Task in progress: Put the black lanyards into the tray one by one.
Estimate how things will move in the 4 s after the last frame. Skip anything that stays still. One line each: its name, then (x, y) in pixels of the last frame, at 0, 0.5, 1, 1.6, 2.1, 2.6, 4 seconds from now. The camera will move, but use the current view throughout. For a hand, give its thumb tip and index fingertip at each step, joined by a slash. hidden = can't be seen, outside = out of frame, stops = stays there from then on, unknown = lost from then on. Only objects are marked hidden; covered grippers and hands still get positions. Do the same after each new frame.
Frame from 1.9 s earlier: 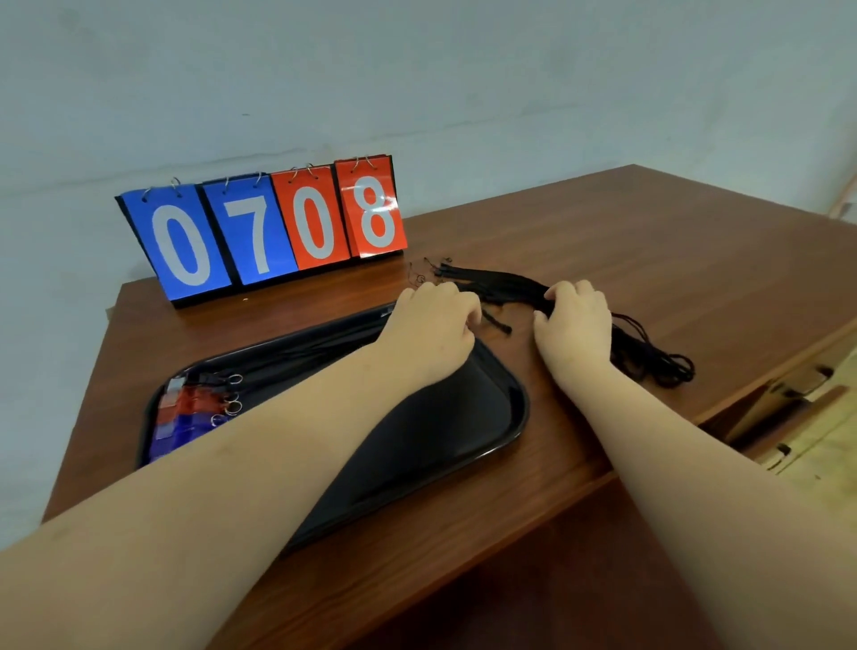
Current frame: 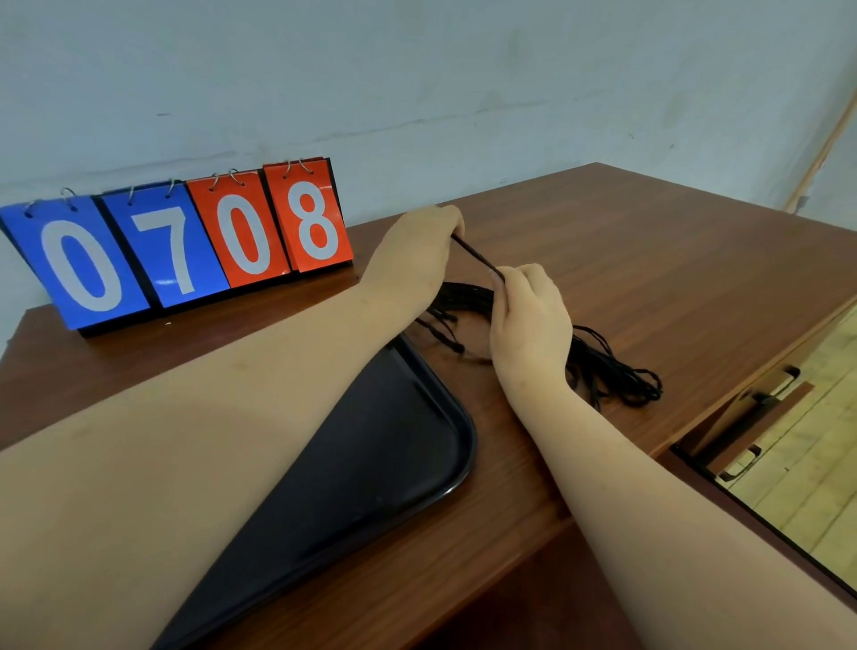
black lanyard: hidden (457, 271) (387, 250) (341, 348) (352, 376) stops

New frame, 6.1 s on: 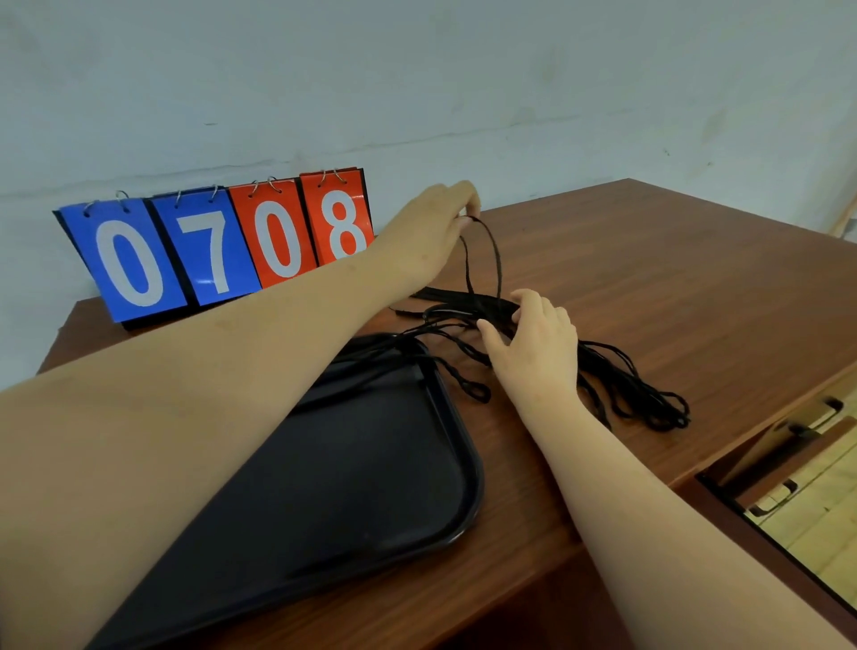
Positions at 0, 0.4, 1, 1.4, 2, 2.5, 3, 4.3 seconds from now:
black lanyard: hidden (517, 287) (518, 348) (442, 220) (375, 320) (394, 379) (387, 390) (385, 383)
right hand: (483, 314)/(513, 291) (488, 301)/(519, 270) (500, 198)/(452, 163) (167, 166)/(170, 178) (300, 346)/(286, 336) (448, 377)/(444, 371) (446, 377)/(449, 375) (452, 374)/(441, 372)

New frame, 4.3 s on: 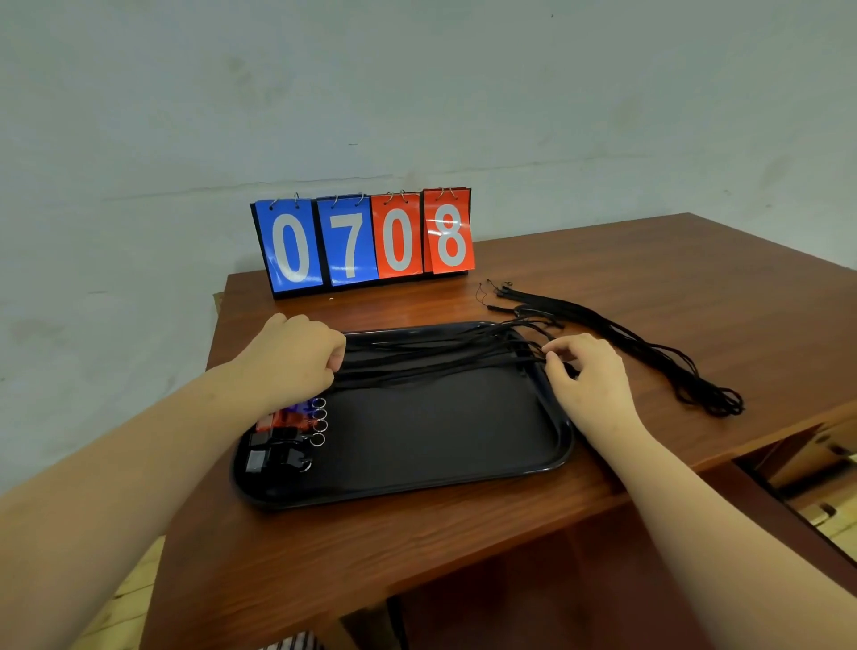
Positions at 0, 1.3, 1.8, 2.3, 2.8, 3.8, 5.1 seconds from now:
black lanyard: hidden (575, 311) (625, 304) (623, 283) (524, 279) (463, 380) (459, 383)
left hand: (331, 364)/(336, 369) (532, 286)/(528, 300) (601, 283)/(624, 277) (584, 212)/(586, 211) (363, 223)/(372, 219) (320, 388)/(321, 388) (329, 387)/(328, 388)
right hand: (550, 353)/(541, 351) (609, 315)/(598, 304) (610, 310)/(651, 269) (643, 295)/(648, 263) (589, 308)/(575, 273) (565, 357)/(564, 355) (558, 360)/(558, 358)

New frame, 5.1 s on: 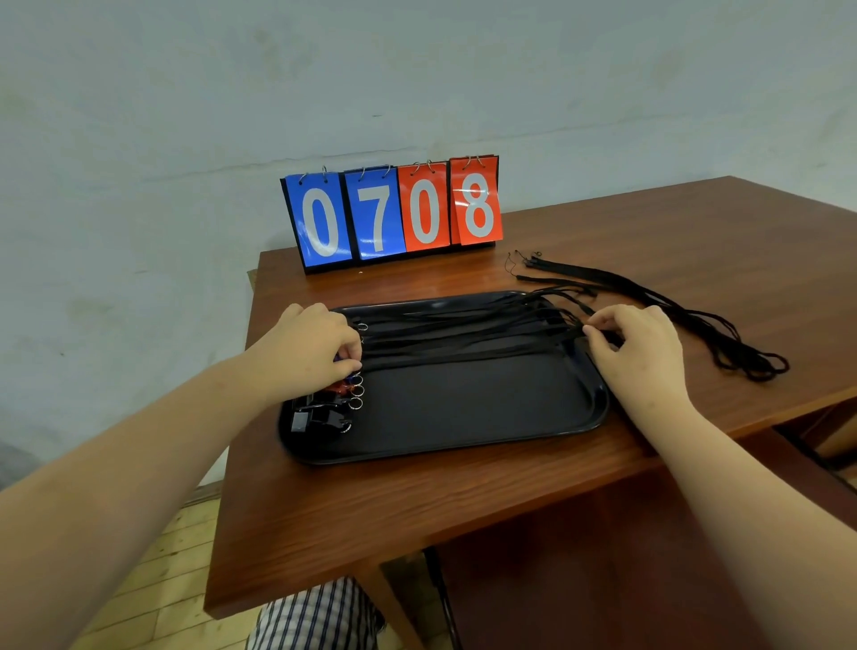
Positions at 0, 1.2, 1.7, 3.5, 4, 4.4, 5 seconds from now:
black lanyard: hidden hidden hidden (604, 289) (593, 266) (581, 242) (553, 186)
left hand: (364, 354)/(362, 356) (413, 330)/(407, 336) (508, 289)/(511, 274) (563, 254)/(563, 259) unknown
right hand: (592, 326)/(592, 324) (595, 310)/(595, 320) (622, 300)/(613, 295) (614, 283)/(621, 288) unknown

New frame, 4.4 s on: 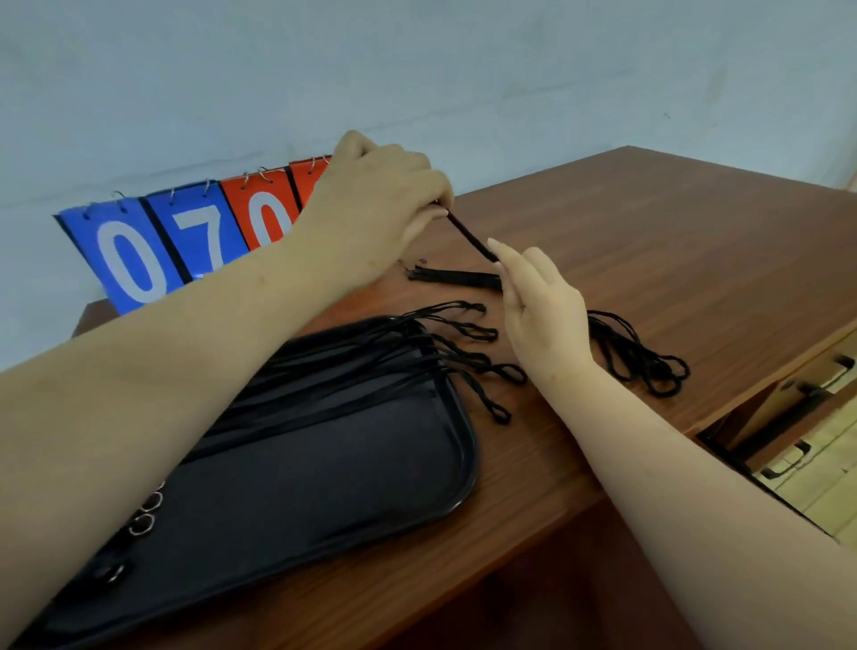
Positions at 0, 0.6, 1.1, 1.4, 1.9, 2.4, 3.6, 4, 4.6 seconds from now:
black lanyard: (432, 251) (366, 197) (329, 335) (336, 376) (340, 391) (341, 418) stops

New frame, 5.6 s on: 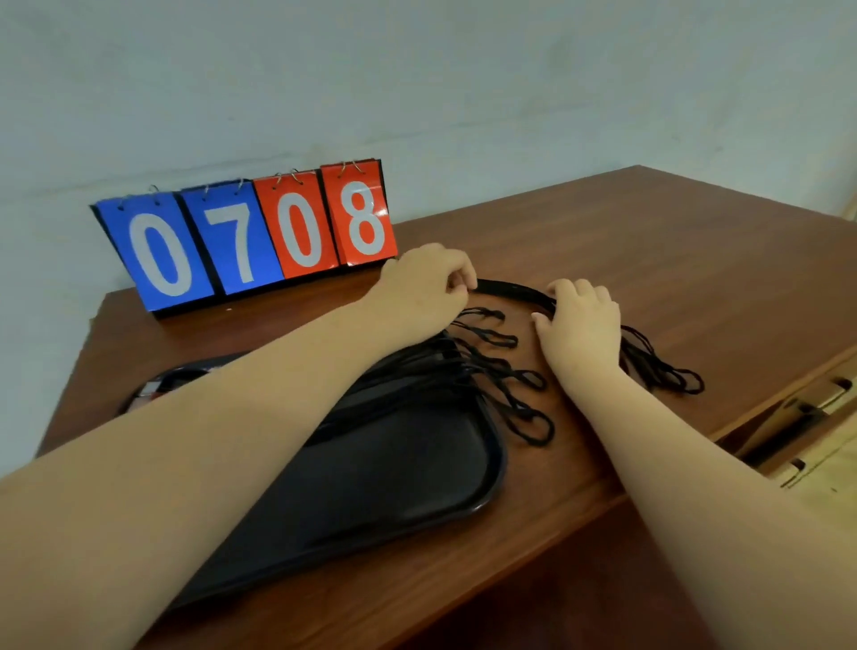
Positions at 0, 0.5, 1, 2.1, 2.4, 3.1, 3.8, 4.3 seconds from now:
black lanyard: hidden (540, 298) (545, 287) (555, 277) (558, 274) (446, 196) (285, 362) (325, 411)
left hand: (460, 283)/(476, 290) (512, 302)/(528, 288) (527, 281)/(525, 282) unknown
right hand: (536, 305)/(551, 286) (555, 300)/(557, 302) (565, 287)/(567, 295) unknown

